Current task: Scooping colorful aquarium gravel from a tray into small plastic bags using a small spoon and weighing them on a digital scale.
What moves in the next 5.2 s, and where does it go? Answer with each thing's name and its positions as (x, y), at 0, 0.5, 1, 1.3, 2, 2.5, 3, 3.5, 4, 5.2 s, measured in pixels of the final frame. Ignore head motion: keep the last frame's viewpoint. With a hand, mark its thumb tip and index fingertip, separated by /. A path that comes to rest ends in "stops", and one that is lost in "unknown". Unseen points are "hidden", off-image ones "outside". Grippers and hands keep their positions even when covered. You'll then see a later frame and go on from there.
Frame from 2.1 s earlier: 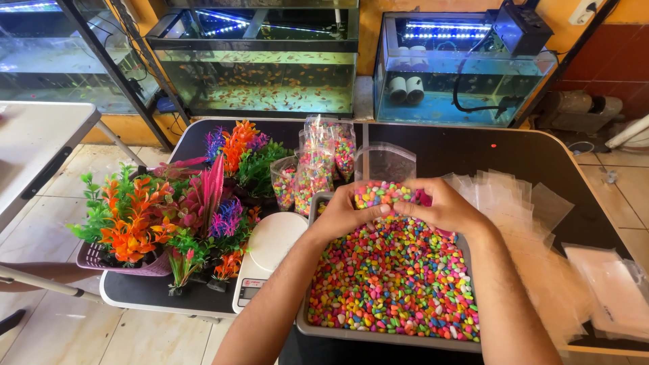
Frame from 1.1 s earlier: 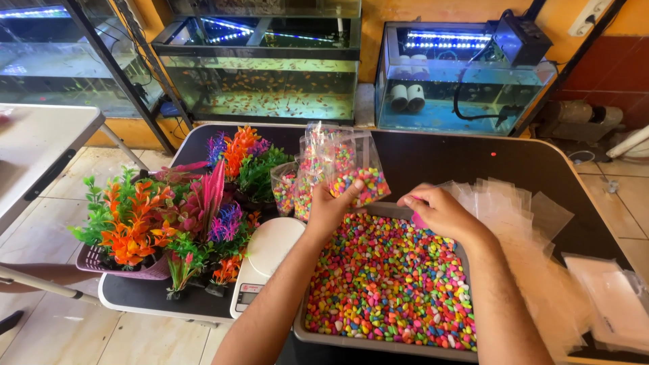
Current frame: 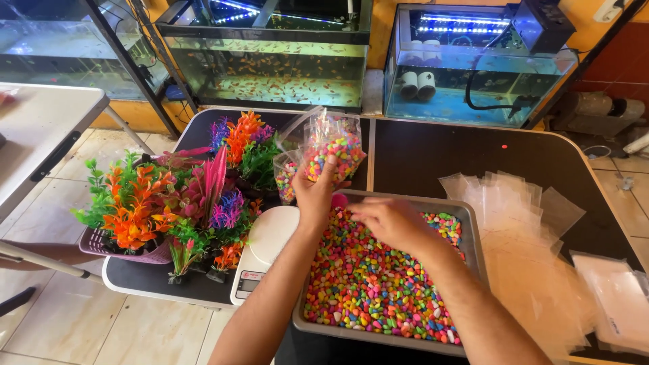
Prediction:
clear plastic bag of gravel: (332, 152) (331, 153) (332, 154) (333, 155) (337, 155) (341, 160) (343, 161) (345, 162) (355, 166) (391, 198)
pink plastic spoon: (340, 202) (344, 212) (340, 212) (352, 225) (340, 222) (355, 207) (387, 221) (381, 239) (381, 237) (424, 173)
left hand: (333, 155)/(329, 154) (334, 156)/(328, 155) (343, 159)/(333, 156) (344, 159)/(335, 155) (350, 160)/(340, 155) (356, 165)/(346, 161) (354, 163)/(344, 160) (361, 165)/(351, 162) (365, 168)/(356, 172) (394, 229)/(389, 208)
right hand: (359, 215)/(348, 212) (363, 221)/(353, 218) (352, 219)/(338, 217) (368, 222)/(356, 226) (358, 225)/(346, 227) (371, 215)/(362, 212) (397, 205)/(389, 217) (378, 219)/(376, 232) (383, 208)/(378, 219) (449, 154)/(431, 157)

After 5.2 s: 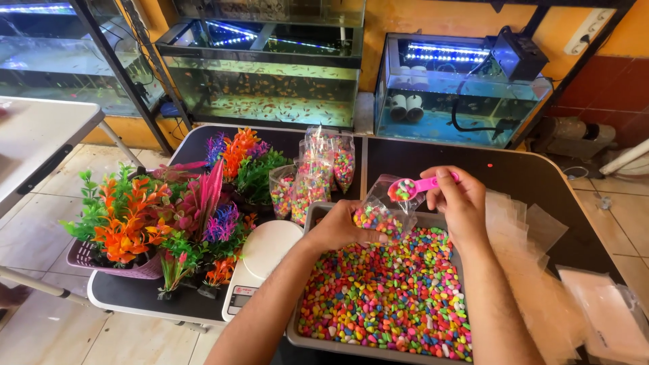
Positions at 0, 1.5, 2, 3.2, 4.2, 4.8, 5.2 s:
clear plastic bag of gravel: (385, 211) (366, 192) (373, 198) (380, 188) (379, 199) (375, 202) (376, 185)
pink plastic spoon: (418, 186) (415, 257) (403, 259) stops
left hand: (389, 242)/(384, 221) (378, 215)/(371, 181) (369, 199)/(377, 184) (382, 214)/(379, 192) (376, 195)/(375, 201) (344, 172)/(364, 176) (380, 222)/(371, 189)
right hand: (441, 169)/(423, 171) (398, 236)/(400, 249) (378, 225)/(376, 192) (381, 209)/(378, 179) (401, 183)/(393, 185) (383, 210)/(381, 186) (379, 209)/(381, 186)

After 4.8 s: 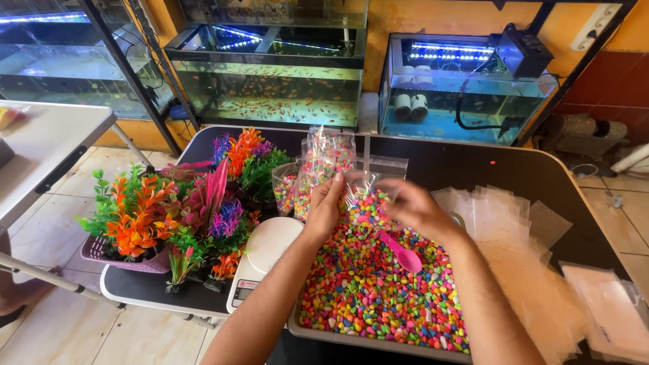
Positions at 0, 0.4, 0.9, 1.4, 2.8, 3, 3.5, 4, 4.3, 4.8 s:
clear plastic bag of gravel: (373, 197) (374, 180) (314, 177) (263, 218) (281, 225) (281, 229) (269, 230) (271, 230) (278, 230) (272, 224)
left hand: (342, 168)/(362, 172) (377, 216)/(370, 185) (341, 199)/(326, 184) (287, 234)/(270, 220) (287, 228)/(288, 220) (286, 223)/(287, 220) (258, 201)/(265, 204) (258, 203)/(271, 198) (269, 209)/(279, 202) (276, 225)/(266, 199)
right hand: (380, 204)/(379, 181) (376, 203)/(379, 181) (386, 199)/(386, 170) (377, 223)/(376, 211) (380, 229)/(377, 220) (381, 228)/(378, 220) (380, 229)/(378, 221) (378, 229)/(373, 227) (377, 229)/(373, 227) (383, 231)/(385, 236)

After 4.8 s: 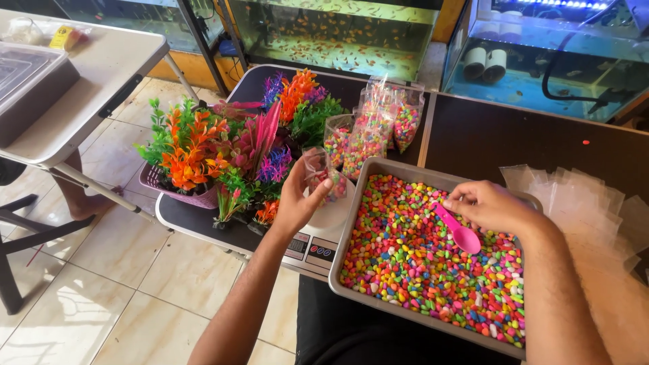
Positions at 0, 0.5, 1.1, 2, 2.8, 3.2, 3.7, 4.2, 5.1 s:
clear plastic bag of gravel: (324, 178) (325, 184) (331, 179) (370, 165) (398, 173) (413, 187) (416, 188) (416, 189) (384, 170)
pink plastic spoon: (458, 231) (459, 233) (453, 191) (428, 196) (441, 214) (475, 169) (458, 162) (453, 164) (482, 158)
left hand: (330, 180)/(320, 151) (345, 228)/(320, 160) (346, 197)/(316, 155) (396, 188)/(374, 166) (416, 198)/(401, 161) (424, 219)/(418, 180) (426, 220)/(420, 182) (425, 218)/(419, 183) (401, 183)/(394, 163)
right hand: (445, 204)/(444, 209) (443, 224)/(448, 222) (456, 175)/(450, 181) (437, 183)/(428, 186) (449, 184)/(440, 197) (506, 148)/(490, 148) (489, 149)/(471, 149) (483, 152)/(466, 151) (521, 140)/(500, 140)

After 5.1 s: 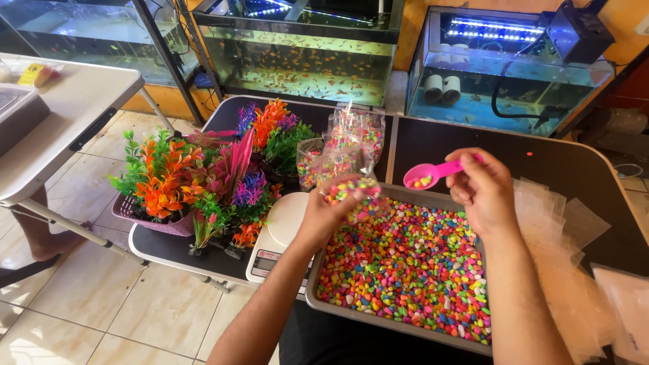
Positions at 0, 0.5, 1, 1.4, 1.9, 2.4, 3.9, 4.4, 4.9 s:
clear plastic bag of gravel: (351, 187) (340, 202) (374, 221) (383, 217) (386, 215) (365, 195) (298, 195) (297, 199) (296, 200)
pink plastic spoon: (435, 171) (418, 227) stops
left hand: (366, 197)/(360, 180) (330, 185)/(338, 208) (379, 249)/(385, 206) (388, 255)/(389, 220) (390, 253)/(392, 221) (363, 232)/(359, 198) (313, 212)/(301, 190) (310, 214)/(277, 167) (291, 207)/(262, 167)
right hand: (464, 154)/(448, 155) (405, 201)/(406, 188) (400, 183)/(402, 194) (419, 170)/(419, 181) (421, 175)/(421, 186) (368, 229)/(366, 195) (380, 212)/(376, 195) (389, 205)/(384, 193) (395, 196)/(391, 189)

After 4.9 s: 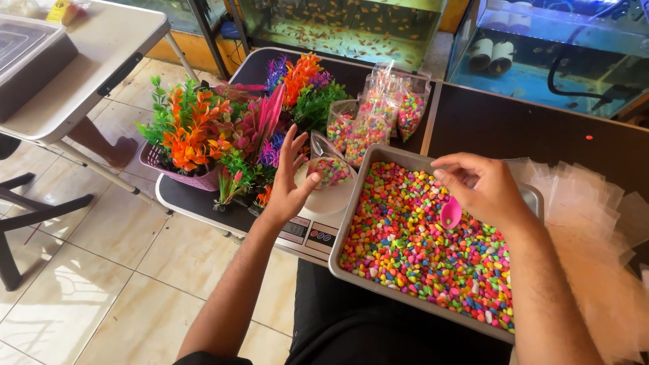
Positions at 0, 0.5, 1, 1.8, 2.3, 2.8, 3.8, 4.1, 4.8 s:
clear plastic bag of gravel: (329, 165) (329, 165) (329, 167) (321, 150) (398, 146) (417, 163) (433, 179) (428, 177) (418, 163)
pink plastic spoon: (451, 208) (454, 205) (455, 207) (461, 207) (417, 225) (444, 220) (472, 154) (468, 158) (503, 191)
left hand: (322, 173)/(293, 127) (311, 168)/(302, 131) (336, 186)/(309, 132) (354, 173)/(326, 141) (419, 167)/(399, 137) (430, 197)/(422, 152) (441, 214)/(440, 178) (436, 206)/(435, 172) (431, 186)/(425, 162)
right hand: (438, 172)/(433, 164) (450, 183)/(459, 198) (453, 194)/(461, 204) (457, 183)/(460, 200) (410, 216)/(409, 226) (448, 190)/(434, 198) (498, 139)/(482, 141) (498, 149)/(481, 150) (504, 145)/(490, 165)

